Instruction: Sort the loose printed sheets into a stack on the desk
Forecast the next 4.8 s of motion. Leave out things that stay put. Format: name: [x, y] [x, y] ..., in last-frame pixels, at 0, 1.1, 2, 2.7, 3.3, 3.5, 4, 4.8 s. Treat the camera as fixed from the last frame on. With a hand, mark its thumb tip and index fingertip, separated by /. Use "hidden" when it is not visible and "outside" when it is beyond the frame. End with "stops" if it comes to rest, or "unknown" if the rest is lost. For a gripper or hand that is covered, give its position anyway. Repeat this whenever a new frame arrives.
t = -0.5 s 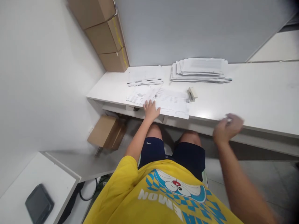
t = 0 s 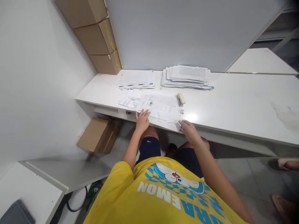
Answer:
printed sheets with dark corner marks: [164, 111] [164, 115] [165, 120] [188, 115] [201, 112] [202, 111] [203, 109] [192, 59]
left hand: [147, 119]/[152, 113] [138, 118]/[147, 118] [141, 116]/[147, 110] [175, 111]/[174, 104] [179, 108]/[176, 102] [181, 107]/[183, 100] stops
right hand: [179, 121]/[179, 121] [173, 124]/[175, 122] [177, 123]/[176, 121] [201, 117]/[201, 115] [216, 115]/[215, 112] [216, 115]/[216, 113] [217, 114]/[216, 111] [205, 61]/[204, 58]

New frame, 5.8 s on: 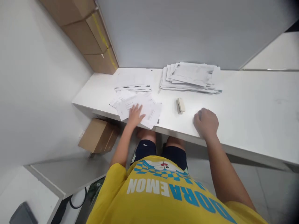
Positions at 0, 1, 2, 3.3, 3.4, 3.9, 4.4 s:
lightly printed text sheets: [136, 107] [133, 108] [148, 128] [162, 135] [165, 137] [176, 133] [186, 123]
left hand: [145, 115]/[143, 107] [121, 119]/[124, 113] [133, 133]/[139, 128] [132, 129]/[133, 124] [135, 128]/[136, 126] [155, 131]/[153, 119] [170, 104]/[171, 104]
right hand: [197, 118]/[197, 115] [204, 117]/[202, 114] [170, 138]/[161, 135] [173, 141]/[170, 138] [175, 140]/[172, 139] [189, 135]/[194, 128] [200, 124]/[199, 121]

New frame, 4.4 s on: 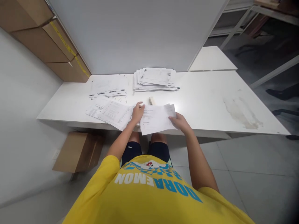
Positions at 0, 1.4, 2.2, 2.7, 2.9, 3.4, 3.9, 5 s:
lightly printed text sheets: [157, 119] [163, 119] [167, 119] [169, 118] [169, 116] [164, 94] [152, 74] [154, 74]
left hand: [143, 105]/[144, 105] [146, 107]/[146, 109] [149, 110]/[150, 110] [152, 114]/[159, 109] [151, 113]/[158, 109] [149, 114]/[155, 108] [149, 115]/[155, 108] [144, 119]/[147, 115]
right hand: [169, 117]/[168, 115] [176, 117]/[175, 117] [181, 115]/[181, 115] [183, 114]/[183, 115] [184, 112]/[185, 112] [170, 81]/[171, 81] [164, 71]/[166, 69] [165, 111]/[167, 106]

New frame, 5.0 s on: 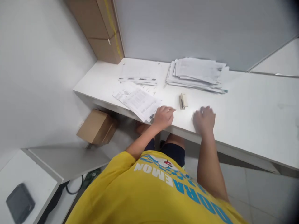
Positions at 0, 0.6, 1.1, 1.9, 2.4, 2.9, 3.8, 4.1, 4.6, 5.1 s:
sheets with printed tables: [143, 104] [166, 113] [166, 117] [155, 118] [163, 114] [170, 118] [184, 125] [182, 125] [188, 120] [189, 120]
printed form with box outline: hidden hidden hidden [138, 110] [139, 103] [134, 101] [127, 101] stops
blank white sheet: hidden hidden hidden hidden hidden hidden [161, 108] [160, 110] [156, 108] [149, 106]
left hand: [172, 113]/[175, 109] [161, 132]/[177, 127] [162, 140]/[176, 140] [141, 114]/[142, 106] [144, 108]/[139, 101] [133, 101]/[136, 108] [165, 118]/[162, 120] [162, 118]/[155, 121] [152, 107]/[145, 98] [176, 130]/[184, 125]
right hand: [198, 110]/[203, 105] [174, 125]/[167, 124] [180, 127]/[172, 122] [175, 125]/[170, 119] [181, 124]/[177, 124] unknown

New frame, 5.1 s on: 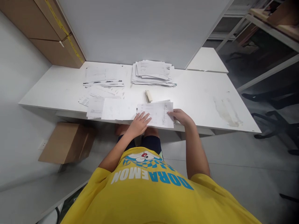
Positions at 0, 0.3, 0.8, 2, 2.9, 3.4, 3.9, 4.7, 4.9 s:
sheets with printed tables: [155, 115] [157, 113] [162, 110] [165, 109] [157, 66] [155, 72] stops
blank white sheet: [119, 109] [119, 109] [119, 109] [119, 109] [119, 109] [119, 109] [119, 114] [140, 126] [153, 124]
small creased paper slip: hidden hidden hidden hidden hidden hidden hidden [118, 118] [124, 123]
left hand: [147, 126]/[152, 120] [143, 124]/[148, 116] [147, 124]/[151, 119] [147, 108]/[151, 100] [150, 109]/[146, 100] [152, 109]/[149, 101] [122, 125]/[120, 114] [119, 133]/[122, 123] [119, 132]/[122, 124]
right hand: [166, 113]/[168, 115] [166, 111]/[169, 112] [172, 105]/[172, 108] [179, 104]/[179, 103] [168, 66]/[168, 62] unknown

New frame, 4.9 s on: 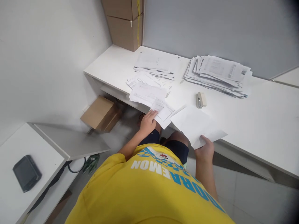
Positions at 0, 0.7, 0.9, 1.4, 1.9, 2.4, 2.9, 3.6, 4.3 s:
blank white sheet: [197, 126] [212, 125] [233, 123] [177, 111] [177, 118] [177, 120] [189, 122] [192, 123] [225, 118]
small creased paper slip: [162, 113] [158, 100] [163, 105] hidden hidden hidden hidden hidden hidden
left hand: [153, 119]/[159, 112] [160, 113]/[157, 110] [166, 117]/[163, 114] unknown
right hand: [201, 135]/[202, 132] [216, 136]/[216, 135] [225, 136]/[229, 133] [178, 117]/[175, 116] [185, 127]/[187, 123] [186, 130]/[192, 127] [188, 135]/[188, 133] [202, 133]/[196, 133] [237, 126]/[236, 127]

